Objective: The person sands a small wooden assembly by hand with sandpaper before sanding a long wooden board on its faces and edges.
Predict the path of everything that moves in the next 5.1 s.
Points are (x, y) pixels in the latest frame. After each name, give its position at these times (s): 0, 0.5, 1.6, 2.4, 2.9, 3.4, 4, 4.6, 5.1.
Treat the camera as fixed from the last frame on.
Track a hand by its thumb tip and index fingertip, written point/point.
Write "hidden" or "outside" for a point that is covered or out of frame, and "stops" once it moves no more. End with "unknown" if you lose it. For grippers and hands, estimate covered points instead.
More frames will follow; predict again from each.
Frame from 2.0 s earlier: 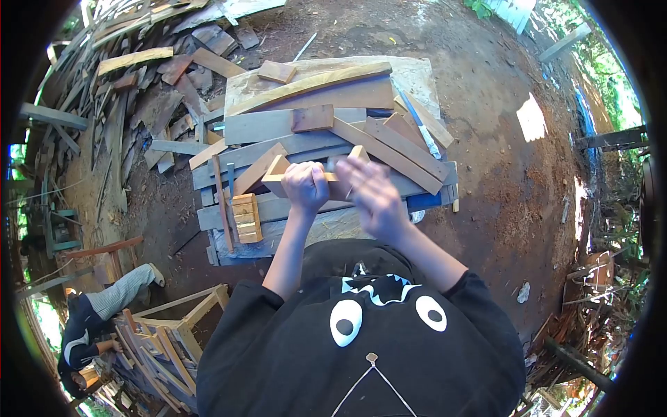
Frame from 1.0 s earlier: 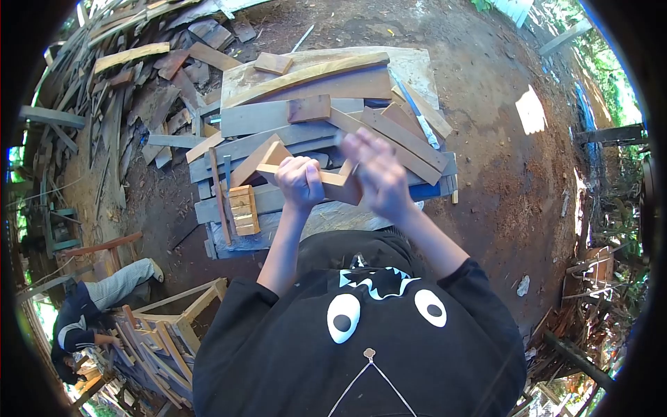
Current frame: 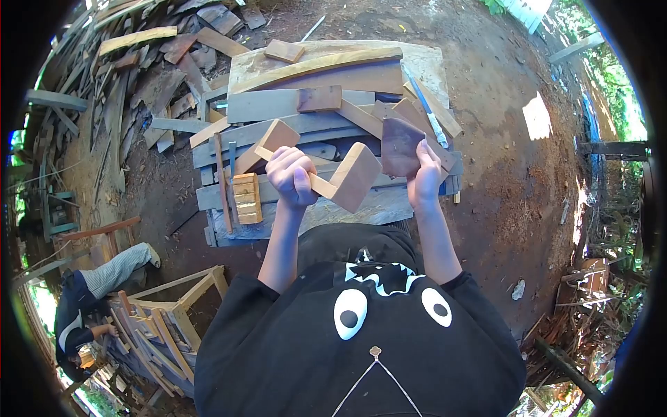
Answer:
U-shaped wooden assembly: (308, 175) (327, 168) (330, 172) (310, 167) (340, 181) (338, 173) (342, 177) (341, 176) (330, 165)
folded sandpaper with blue backing: (401, 147) (362, 142) (361, 151) (386, 171) (356, 143) (350, 136) (346, 123) (341, 109) (334, 134)
left hand: (307, 166)/(307, 176) (294, 151)/(313, 168) (309, 139)/(323, 165) (257, 156)/(289, 139) (324, 146)/(333, 158) (318, 133)/(330, 151) (322, 132)/(341, 145) (321, 133)/(337, 147) (309, 123)/(323, 139)
right hand: (424, 141)/(409, 134) (379, 164)/(371, 137) (377, 178)/(366, 165) (406, 164)/(391, 159) (358, 158)/(356, 136) (353, 161)/(348, 150) (353, 150)/(352, 153) (347, 137)/(341, 115) (345, 162)/(337, 137)

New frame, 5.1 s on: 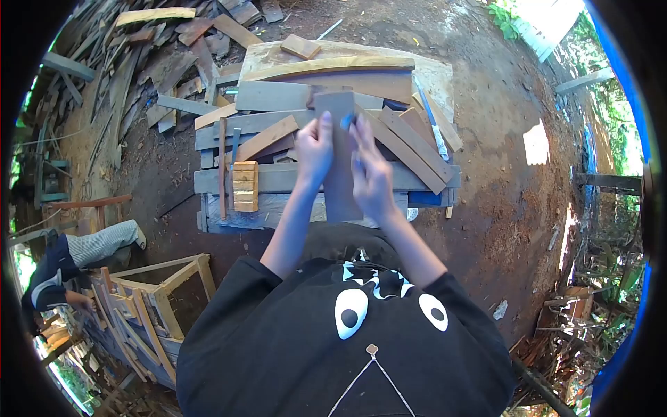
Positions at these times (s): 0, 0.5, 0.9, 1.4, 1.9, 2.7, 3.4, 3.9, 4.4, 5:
U-shaped wooden assembly: (339, 158) (341, 159) (333, 150) (324, 141) (328, 142) (327, 155) (308, 175) (290, 185) stops
folded sandpaper with blue backing: (349, 127) (350, 136) (347, 173) (349, 184) (346, 185) (418, 162) (392, 193) (393, 202) (383, 192) (379, 193)
left hand: (325, 114)/(335, 132) (327, 119)/(332, 141) (314, 111)/(329, 127) (300, 102)/(317, 121) (304, 102)/(326, 114) (310, 122)/(333, 129) (315, 157)/(290, 153) (298, 173)/(270, 164) (317, 168)/(298, 153) (375, 176)/(369, 175)
right hand: (356, 155)/(352, 130) (359, 165)/(353, 140) (360, 198)/(351, 176) (360, 207)/(351, 184) (360, 215)/(349, 192) (447, 168)/(433, 152) (397, 187)/(398, 192) (400, 196)/(407, 199) (387, 192)/(387, 194) (388, 189)/(379, 184)

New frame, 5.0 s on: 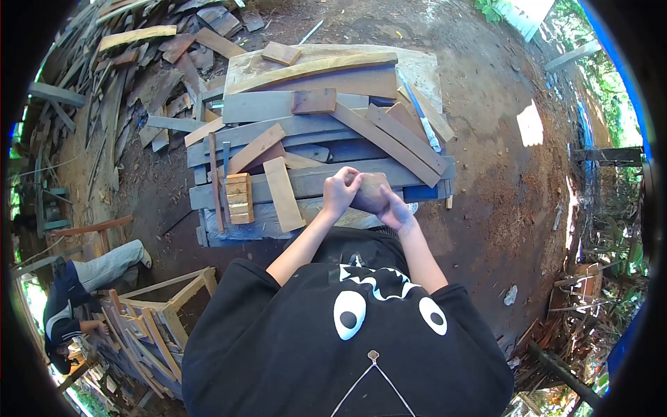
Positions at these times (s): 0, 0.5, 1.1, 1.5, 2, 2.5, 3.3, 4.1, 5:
U-shaped wooden assembly: (282, 194) (283, 192) (320, 174) (328, 164) (341, 172) (354, 177) (353, 183) (336, 174) (351, 180)
folded sandpaper with blue backing: (370, 193) (393, 192) (396, 166) (352, 182) (356, 173) (368, 170) (400, 116) (362, 144) (373, 169)
left hand: (364, 176)/(358, 176) (298, 196)/(269, 192) (315, 163)/(322, 162) (324, 148)/(344, 154) (337, 155)/(353, 161) (349, 154)/(366, 152) (347, 155)/(366, 162) (331, 146)/(353, 154) (340, 154)/(361, 162)
right hand: (378, 188)/(370, 184) (396, 188)/(391, 185) (412, 163)/(396, 154) (346, 217)/(337, 183) (355, 201)/(348, 181) (376, 199)/(356, 159) (391, 169)/(371, 145) (368, 180)/(347, 163) (379, 184)/(358, 153)

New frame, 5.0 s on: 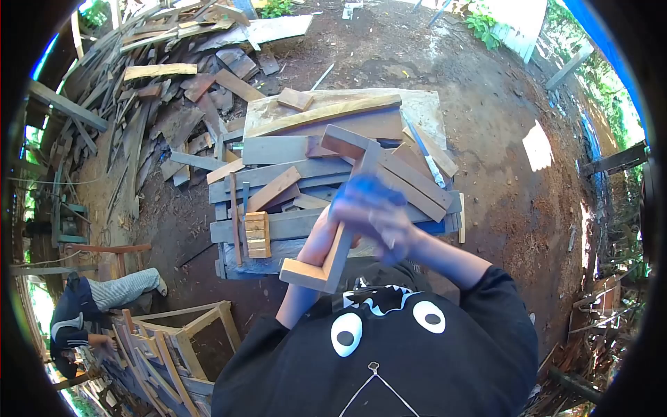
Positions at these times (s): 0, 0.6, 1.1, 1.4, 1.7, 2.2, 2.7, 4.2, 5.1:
U-shaped wooden assembly: (349, 214) (350, 200) (332, 180) (331, 172) (336, 171) (336, 168) (320, 165) (345, 212) (352, 207)
folded sandpaper with blue backing: (366, 203) (383, 142) (341, 221) (344, 202) (350, 203) (359, 202) (359, 214) (375, 174) (374, 190)
left hand: (342, 192)/(361, 199) (343, 180)/(360, 188) (324, 165)/(343, 169) (321, 166)/(339, 172) (327, 164)/(340, 170) (328, 164)/(338, 169) (311, 159)/(327, 165) (344, 194)/(363, 197) (351, 190)/(352, 192)
right hand: (372, 216)/(353, 191) (361, 225)/(346, 203) (353, 273)/(328, 226) (347, 239)/(328, 207) (359, 238)/(335, 204) (370, 240)/(352, 206) (367, 249)/(350, 217) (371, 215)/(356, 194) (382, 204)/(382, 170)

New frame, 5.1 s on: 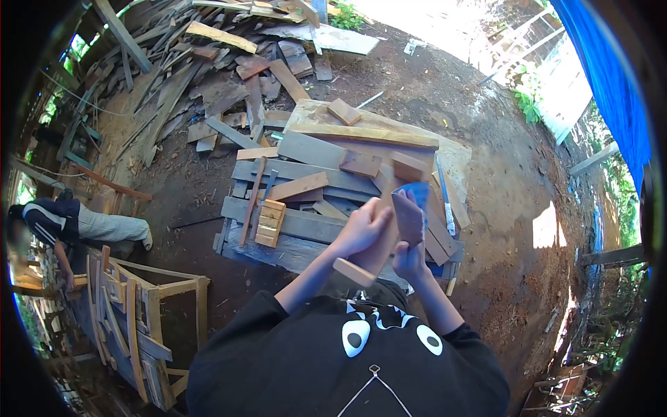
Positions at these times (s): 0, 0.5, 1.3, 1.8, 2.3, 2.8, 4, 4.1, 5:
U-shaped wooden assembly: (382, 222) (361, 198) (372, 227) (378, 211) (381, 224) (392, 220) (395, 216) (382, 208) (398, 223)
folded sandpaper with blue backing: (411, 212) (429, 211) (399, 198) (381, 226) (379, 222) (371, 242) (388, 249) (396, 249) (387, 255)
left hand: (388, 207)/(385, 209) (355, 184)/(379, 181) (359, 198)/(384, 205) (361, 191)/(384, 197) (363, 194)/(386, 202) (376, 196)/(402, 210) (381, 192)/(409, 203) (378, 188)/(406, 197) (383, 196)/(411, 207)
right hand: (415, 225)/(420, 198) (458, 218)/(442, 202) (400, 224)/(388, 197) (391, 253)/(378, 226) (382, 256)/(367, 227) (378, 275)/(366, 251) (399, 283)/(382, 257) (403, 281)/(390, 253) (395, 285)/(383, 259)

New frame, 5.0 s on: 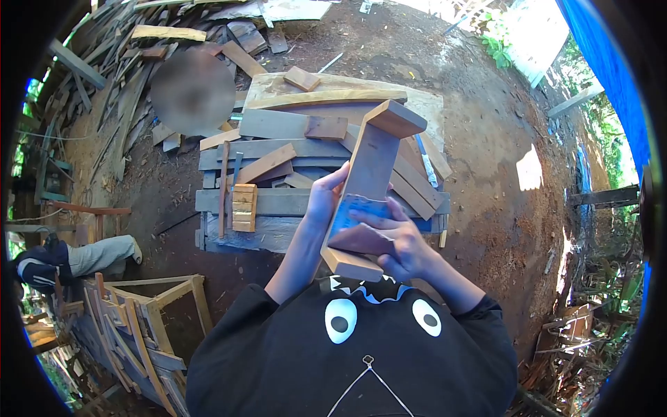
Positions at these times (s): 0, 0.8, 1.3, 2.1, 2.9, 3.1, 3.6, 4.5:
U-shaped wooden assembly: (368, 186) (351, 184) (366, 189) (332, 187) (327, 198) (328, 193) (315, 168) (324, 169)
folded sandpaper with blue backing: (361, 224) (365, 196) (371, 189) (400, 181) (341, 163) (335, 177) (343, 196) (360, 185)
left hand: (346, 159)/(380, 166) (327, 162)/(352, 163) (344, 163)/(371, 166) (312, 158)/(333, 171) (338, 168)/(348, 167) (335, 156)/(349, 160) (305, 140)/(325, 151) (298, 143)/(319, 152)
right hand: (376, 256)/(357, 229) (376, 224)/(360, 194) (379, 223)/(364, 193) (405, 195)/(402, 182) (356, 195)/(335, 170) (350, 205)/(329, 183) (348, 229)/(336, 207) (362, 212)/(353, 188)

